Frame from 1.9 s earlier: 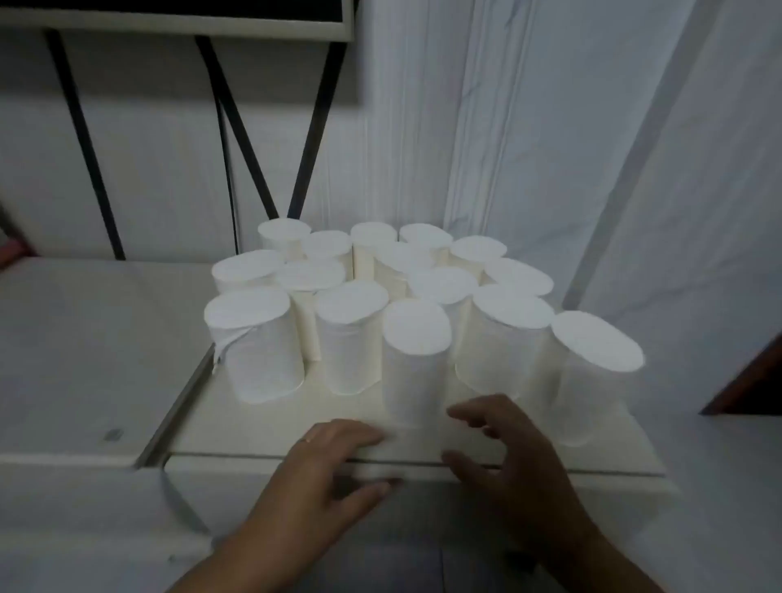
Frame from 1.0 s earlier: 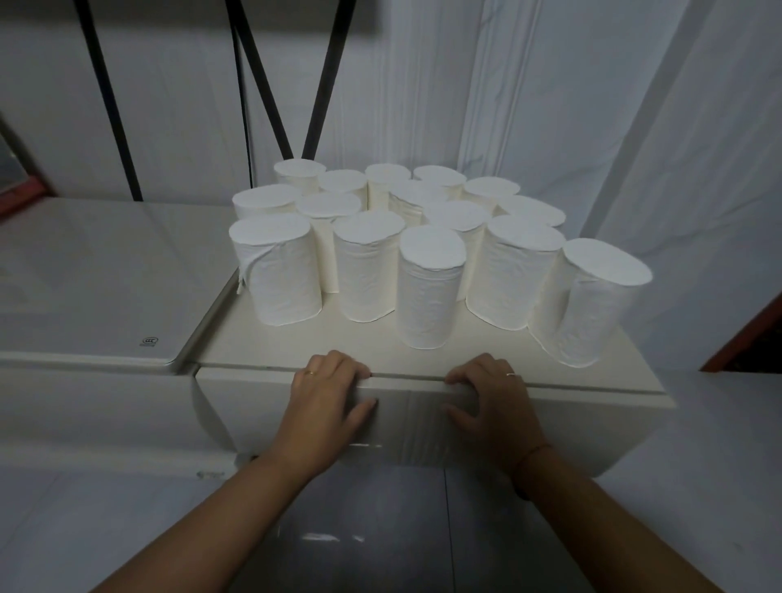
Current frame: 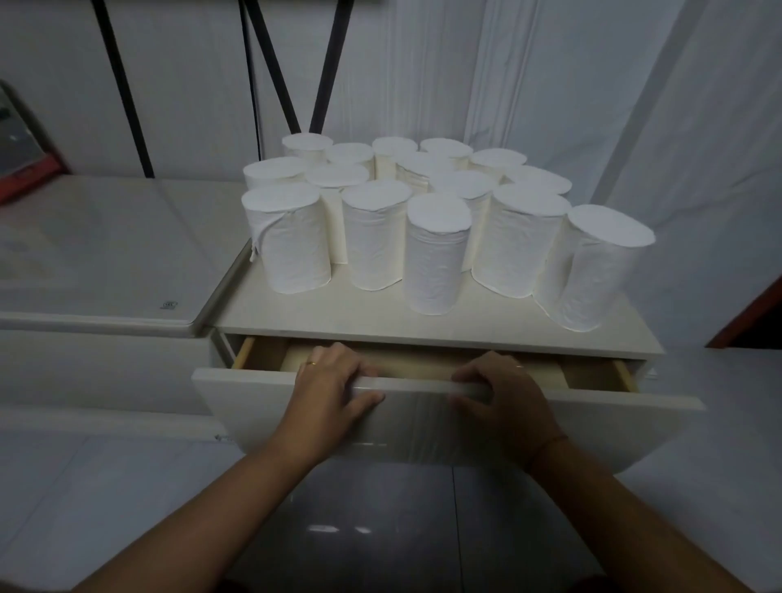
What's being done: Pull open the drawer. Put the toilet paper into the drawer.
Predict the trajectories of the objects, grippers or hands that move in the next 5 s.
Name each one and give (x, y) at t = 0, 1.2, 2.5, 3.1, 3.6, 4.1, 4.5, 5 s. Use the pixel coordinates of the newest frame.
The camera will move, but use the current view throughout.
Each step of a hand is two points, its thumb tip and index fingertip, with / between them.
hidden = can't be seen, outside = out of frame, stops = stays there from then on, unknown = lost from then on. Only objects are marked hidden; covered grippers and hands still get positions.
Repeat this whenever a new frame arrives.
wooden drawer with white front: (428, 410) (439, 498) (407, 483) stops
white toilet paper roll: (436, 253) (436, 253) (436, 253) (430, 259) (353, 405) (351, 404) (322, 400) (296, 391)
left hand: (382, 391)/(377, 378) outside/(364, 588) (323, 393)/(328, 370) (310, 385)/(300, 317) (300, 402)/(288, 320) (295, 408)/(285, 325) (295, 422)/(283, 342) (286, 423)/(273, 346)
right hand: (451, 394)/(456, 379) outside/(466, 568) (412, 258)/(481, 215) (406, 243)/(451, 207) (335, 439)/(352, 351) (353, 433)/(353, 363) (317, 427)/(330, 366) (303, 413)/(313, 375)

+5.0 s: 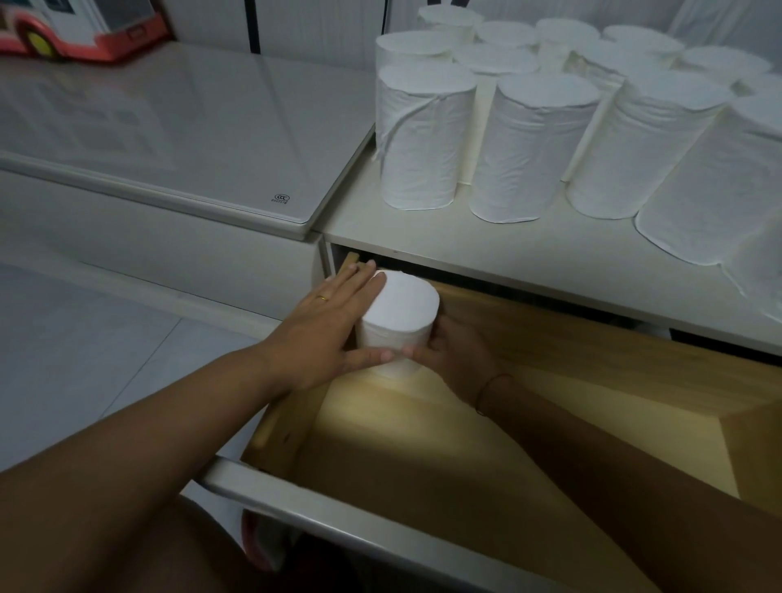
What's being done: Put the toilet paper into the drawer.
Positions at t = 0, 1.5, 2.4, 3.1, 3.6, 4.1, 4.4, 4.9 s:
white toilet paper roll: (528, 148) (524, 150) (474, 365) (468, 369) (457, 368) (410, 387) (408, 387) (367, 382)
left hand: (395, 354)/(384, 265) (405, 346)/(397, 266) (405, 347)/(397, 267) (406, 347)/(397, 268) (405, 347)/(397, 268) (407, 342)/(401, 272) (401, 345)/(398, 272) (394, 344)/(395, 276)
right hand: (402, 345)/(414, 307) (494, 132)/(594, 77) (456, 401)/(490, 316) (480, 400)/(453, 314) (463, 403)/(462, 309) (408, 416)/(411, 336) (420, 389)/(419, 366) (372, 370)/(380, 364)

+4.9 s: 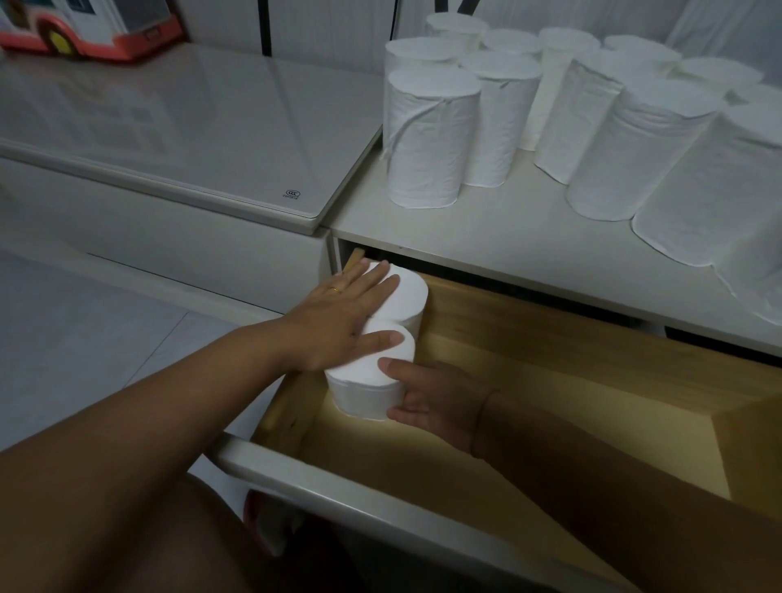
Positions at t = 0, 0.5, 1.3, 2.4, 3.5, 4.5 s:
white toilet paper roll: (430, 136) (430, 136) (425, 133) (475, 350) (457, 373) (392, 438)
right hand: (376, 360)/(383, 356) (399, 314)/(429, 329) (382, 101)/(474, 62) (461, 383)/(495, 301) (471, 405)/(444, 328) (402, 431)/(400, 419)

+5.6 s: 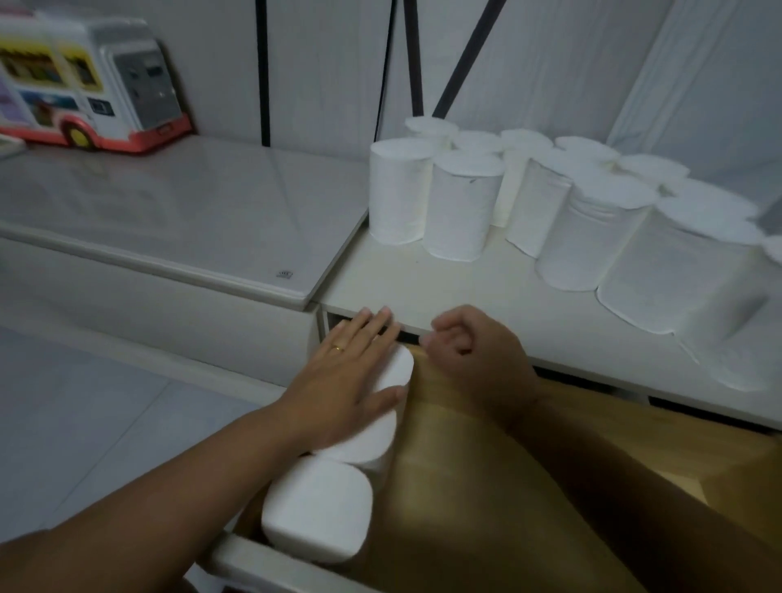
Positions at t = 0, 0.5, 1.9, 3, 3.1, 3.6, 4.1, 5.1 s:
white toilet paper roll: (461, 204) (463, 202) (456, 281) (458, 408) (457, 406) (446, 402) (445, 404) (448, 398)
left hand: (407, 385)/(401, 315) (411, 366)/(405, 298) (410, 384)/(403, 316) (413, 411)/(411, 347) (417, 416)/(416, 349) (426, 426)/(429, 357) (428, 414)/(429, 346) (419, 360)/(411, 297)
right hand: (421, 334)/(431, 327) (441, 202)/(506, 169) (440, 291)/(477, 236) (458, 436)/(477, 376) (454, 435)/(475, 376) (442, 427)/(468, 374) (450, 415)/(472, 367) (374, 180)/(448, 154)

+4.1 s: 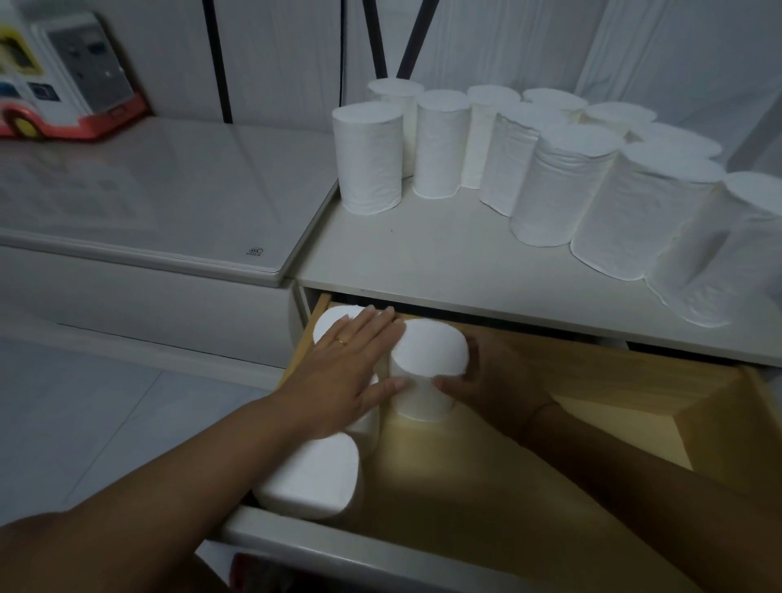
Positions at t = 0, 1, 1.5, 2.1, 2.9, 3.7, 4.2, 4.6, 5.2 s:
white toilet paper roll: (369, 158) (368, 153) (368, 157) (398, 208) (543, 333) (509, 401) (505, 405) (505, 408) (489, 438)
left hand: (405, 377)/(404, 313) (395, 326)/(382, 265) (394, 329)/(382, 269) (404, 349)/(393, 284) (411, 381)/(408, 320) stops
right hand: (430, 377)/(450, 330) (338, 151)/(413, 117) (337, 149)/(409, 110) (374, 211)/(440, 148) (522, 366)/(595, 260) (494, 432)/(531, 347) (491, 440)/(525, 351) (496, 421)/(508, 339) (480, 427)/(500, 388)

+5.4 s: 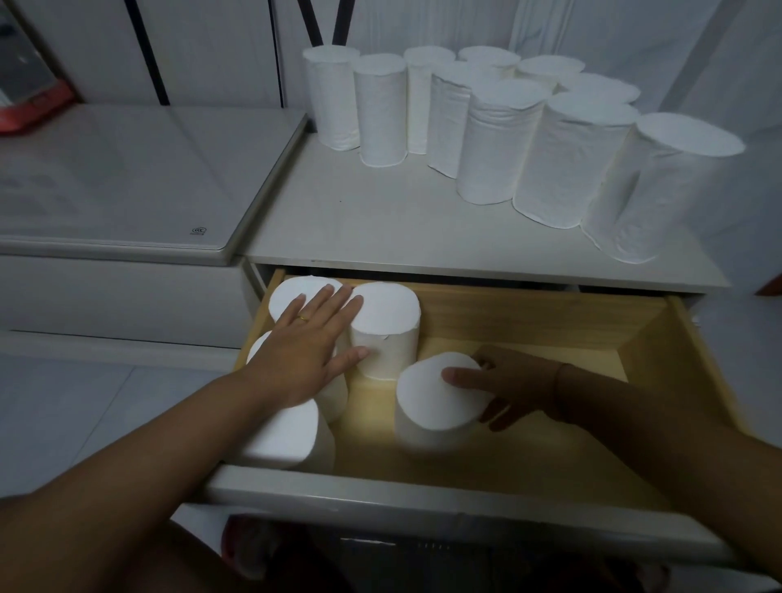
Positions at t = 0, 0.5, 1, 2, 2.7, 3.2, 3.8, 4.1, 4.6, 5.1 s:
white toilet paper roll: (439, 400) (394, 382) (380, 381) (383, 390) stops
white toilet paper roll: (662, 187) (662, 187) (662, 187) (662, 187) (627, 201) (619, 205) (511, 321) (490, 345) (486, 360) (480, 386)
left hand: (363, 345)/(360, 289) (380, 366)/(381, 302) (376, 358)/(378, 301) (462, 351)/(458, 295) (463, 346)/(457, 293) (463, 346)/(456, 295) (429, 338)/(416, 282) (425, 336)/(415, 282) (424, 337)/(414, 284) (404, 342)/(406, 288)
right hand: (444, 370)/(454, 371) (404, 366)/(410, 371) (387, 362)/(395, 369) (625, 217)/(705, 200) (620, 216)/(682, 189) (596, 200)/(679, 148) (496, 352)/(531, 260) (475, 370)/(503, 292) (502, 376)/(491, 314) (484, 364)/(476, 343)

